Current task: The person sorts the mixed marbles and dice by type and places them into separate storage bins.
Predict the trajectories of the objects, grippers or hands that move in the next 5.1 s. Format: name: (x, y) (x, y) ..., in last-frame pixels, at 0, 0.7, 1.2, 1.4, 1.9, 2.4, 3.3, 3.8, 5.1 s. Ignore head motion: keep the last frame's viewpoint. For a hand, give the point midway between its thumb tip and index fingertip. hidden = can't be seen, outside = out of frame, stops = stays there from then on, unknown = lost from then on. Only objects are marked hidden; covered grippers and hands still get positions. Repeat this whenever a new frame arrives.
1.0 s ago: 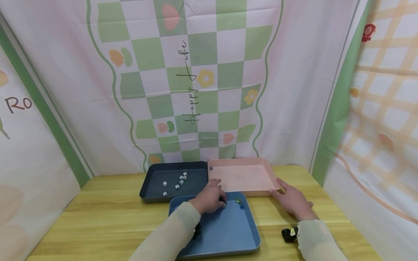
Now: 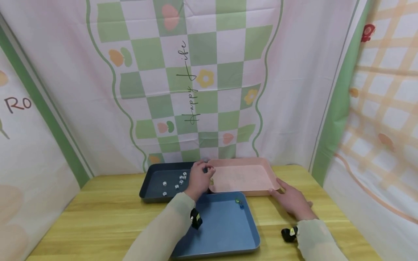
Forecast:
dark glass marble: (214, 169) (214, 168) (214, 178) (214, 178) (214, 178) (214, 178) (214, 178) (214, 178) hidden
green glass marble: (237, 201) (237, 201) (237, 201) (237, 201) (237, 201) (237, 201) (237, 201) (234, 202) (214, 170)
left hand: (222, 168) (224, 167) (219, 163) (220, 164) (227, 167) (241, 189) (244, 203) (241, 204) (223, 169)

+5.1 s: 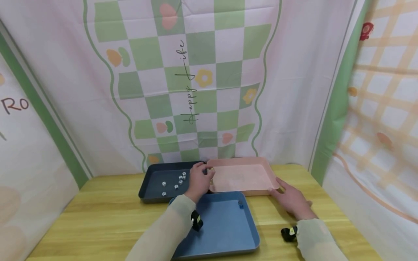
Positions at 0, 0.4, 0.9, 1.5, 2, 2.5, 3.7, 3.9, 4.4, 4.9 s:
left hand: (222, 169) (220, 169) (222, 169) (219, 168) (224, 171) (243, 197) (247, 204) (247, 204) (246, 207) (245, 198)

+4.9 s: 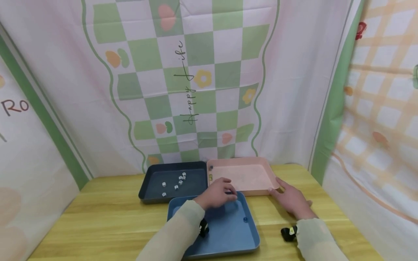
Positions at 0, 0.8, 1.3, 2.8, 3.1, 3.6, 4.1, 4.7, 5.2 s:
teal glass marble: (236, 196) (209, 170) (210, 170) hidden hidden hidden hidden hidden hidden
blue glass marble: (245, 219) (245, 219) (245, 219) (245, 219) (245, 219) (246, 226) (248, 224) (245, 216) (239, 205)
left hand: (245, 198) (218, 169) (219, 170) (247, 214) (255, 226) (257, 224) (259, 224) (254, 218) (248, 205)

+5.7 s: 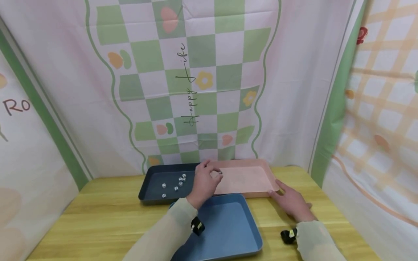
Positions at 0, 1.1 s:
blue glass marble: (221, 173) (218, 181)
left hand: (230, 175) (221, 159)

